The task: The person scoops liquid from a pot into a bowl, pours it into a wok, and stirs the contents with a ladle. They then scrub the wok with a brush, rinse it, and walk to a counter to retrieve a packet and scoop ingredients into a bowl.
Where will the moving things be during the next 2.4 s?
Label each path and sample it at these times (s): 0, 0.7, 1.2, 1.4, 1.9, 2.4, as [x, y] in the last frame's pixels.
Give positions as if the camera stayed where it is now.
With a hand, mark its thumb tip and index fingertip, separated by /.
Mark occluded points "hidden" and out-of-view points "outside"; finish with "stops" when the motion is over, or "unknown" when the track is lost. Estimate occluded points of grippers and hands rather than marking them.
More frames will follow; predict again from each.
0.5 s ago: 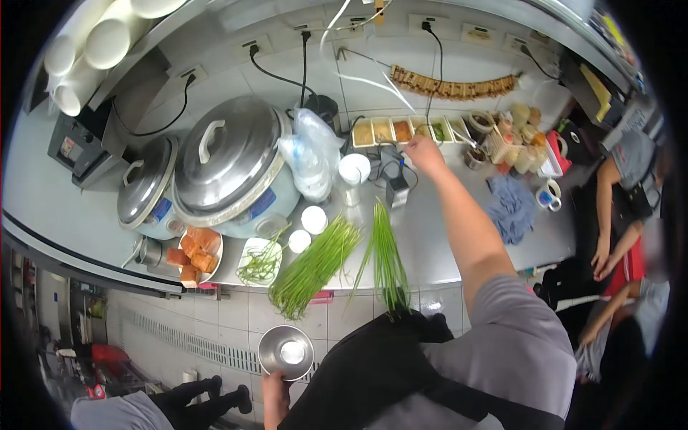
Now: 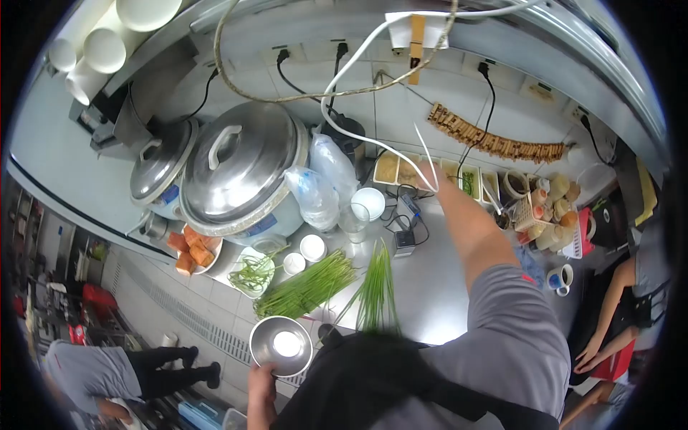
stainless steel bowl: [281, 346] [287, 341] [334, 261] [371, 201] [394, 164] [371, 182]
portion of pale yellow chopped ingredient: hidden hidden hidden hidden [397, 170] [374, 192]
left hand: [274, 365]/[272, 354] [278, 359]/[277, 350] [317, 279]/[311, 263] [359, 214]/[345, 203] [390, 176]/[381, 168] [362, 197]/[354, 185]

